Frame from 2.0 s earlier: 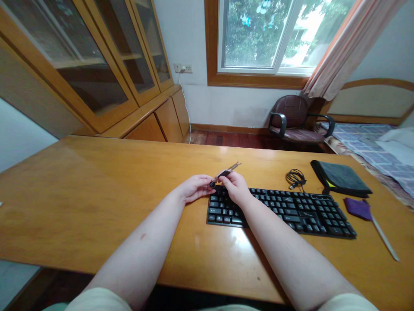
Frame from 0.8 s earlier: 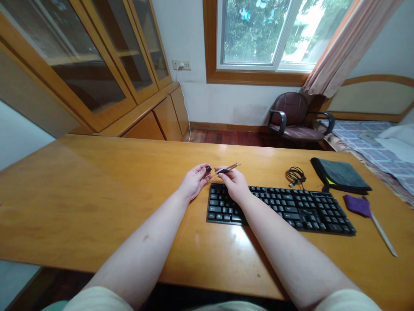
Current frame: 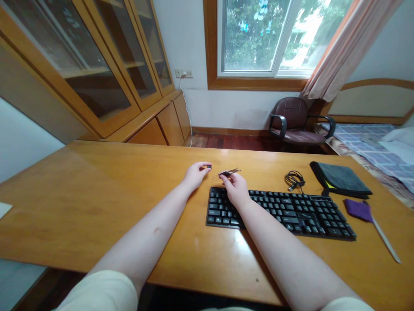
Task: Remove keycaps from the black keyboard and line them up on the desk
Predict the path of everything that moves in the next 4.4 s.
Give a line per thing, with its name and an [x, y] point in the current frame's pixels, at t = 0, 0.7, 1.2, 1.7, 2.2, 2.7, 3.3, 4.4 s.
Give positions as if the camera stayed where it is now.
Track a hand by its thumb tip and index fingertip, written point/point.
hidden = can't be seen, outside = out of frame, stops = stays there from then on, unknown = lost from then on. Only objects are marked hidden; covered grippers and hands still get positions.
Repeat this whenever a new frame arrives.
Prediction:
black keycap: [209, 166] [212, 150] stops
left hand: [210, 168]/[211, 164] [213, 152]/[213, 150] [212, 151]/[212, 149] [212, 151]/[212, 149] [212, 152]/[212, 150] [212, 153]/[212, 150] [204, 157]/[206, 155] [223, 193]/[227, 185]
right hand: [221, 176]/[218, 175] [221, 176]/[218, 176] [221, 176]/[217, 176] [221, 176]/[218, 175] [221, 176]/[218, 175] [221, 176]/[218, 175] [222, 175]/[218, 176] [227, 177]/[228, 184]

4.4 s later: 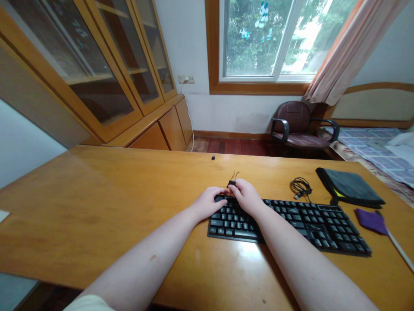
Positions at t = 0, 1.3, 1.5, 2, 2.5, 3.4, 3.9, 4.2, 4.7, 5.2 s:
black-handled wire keycap puller: [232, 183] [228, 187] [229, 187] [230, 186] [232, 183] [231, 186] [233, 183] [232, 188] stops
left hand: [226, 201]/[230, 193] [226, 200]/[229, 196] [226, 200]/[229, 196] [226, 200]/[230, 195] [227, 197]/[229, 193] [225, 195]/[228, 191] [223, 191]/[226, 186] [221, 186]/[222, 187] [218, 184]/[218, 183] [222, 189]/[224, 189]
right hand: [230, 185]/[231, 192] [225, 191]/[229, 196] [226, 191]/[227, 196] [227, 190]/[227, 195] [228, 187]/[227, 192] [227, 190]/[223, 191] [228, 187]/[224, 187] [226, 190]/[221, 191] stops

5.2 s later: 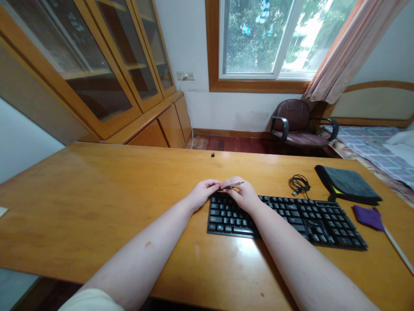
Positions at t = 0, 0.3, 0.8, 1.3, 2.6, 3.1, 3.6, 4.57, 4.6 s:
black-handled wire keycap puller: [230, 186] [227, 186] [234, 184] [231, 188] [222, 154] [222, 154] [226, 148] [214, 160] [214, 160]
black keycap: [219, 188] [219, 187] [221, 185] [223, 187] [219, 156] [219, 156] [219, 156] hidden hidden
right hand: [224, 189]/[220, 190] [221, 195]/[219, 195] [229, 184]/[224, 182] [222, 194]/[221, 188] [219, 156]/[220, 154] [218, 156]/[220, 154] [223, 148]/[226, 147] [212, 161]/[213, 154] [212, 161]/[213, 154]

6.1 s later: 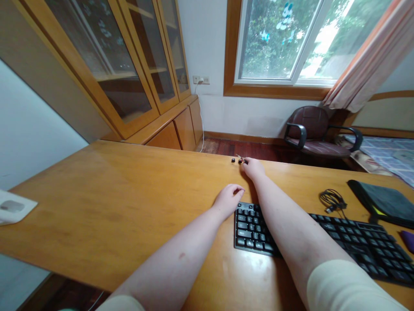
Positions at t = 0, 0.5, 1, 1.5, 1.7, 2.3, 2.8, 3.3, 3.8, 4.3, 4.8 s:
black-handled wire keycap puller: [245, 160] [246, 159] [270, 150] [262, 173] [258, 172] [250, 181] [245, 190] [246, 186] [248, 184] [254, 180] [250, 183]
black keyboard: [322, 238] [322, 238] [322, 238] [322, 238] [310, 234] [303, 230] stops
left hand: [242, 191]/[244, 191] [243, 191]/[244, 191] [247, 199]/[250, 196] [239, 193]/[243, 192] [237, 190]/[242, 189] [245, 202]/[246, 196] [245, 201]/[245, 200] [246, 201]/[246, 199] [246, 200]/[246, 200] [243, 194]/[244, 188] [243, 194]/[245, 190]
right hand: [244, 163]/[241, 160] [245, 161]/[243, 159] [267, 153]/[262, 148] [258, 173]/[257, 170] [254, 174]/[253, 169] [248, 186]/[246, 184] [243, 194]/[242, 196] [245, 189]/[246, 194] [246, 186]/[246, 193] [250, 183]/[247, 185] [247, 186]/[244, 189]

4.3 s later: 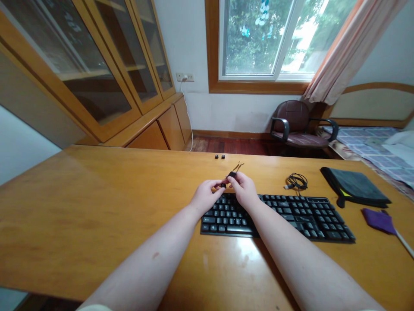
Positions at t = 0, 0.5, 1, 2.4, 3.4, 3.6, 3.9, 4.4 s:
black-handled wire keycap puller: [232, 175] [229, 178] [233, 175] [238, 178] [233, 154] stops
black keycap: [223, 185] [222, 187] [224, 187] [228, 177] [229, 157] stops
left hand: [224, 189]/[225, 183] [223, 189]/[226, 185] [224, 185]/[227, 185] [218, 179]/[222, 177] stops
right hand: [228, 178]/[226, 180] [226, 181]/[224, 184] [229, 180]/[226, 182] [228, 179]/[227, 175] [228, 158]/[230, 157] stops

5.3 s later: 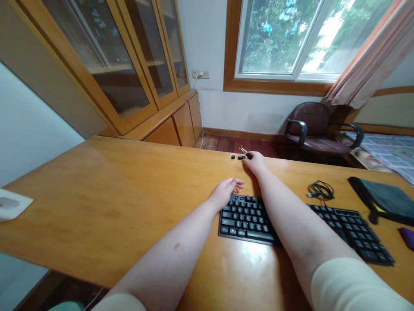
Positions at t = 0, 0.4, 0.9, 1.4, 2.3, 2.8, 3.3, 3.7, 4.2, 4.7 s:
black-handled wire keycap puller: [249, 155] [245, 158] [246, 158] [246, 158] [251, 157] [249, 156] [238, 162] [238, 163] [238, 163] [252, 154]
right hand: [244, 159]/[245, 156] [242, 161]/[240, 157] [243, 161]/[241, 159] [243, 161]/[242, 159] [248, 158]/[248, 159] [246, 158]/[245, 154] [236, 164]/[233, 156] [236, 165]/[232, 159] [236, 165]/[233, 159] [249, 157]/[248, 152]

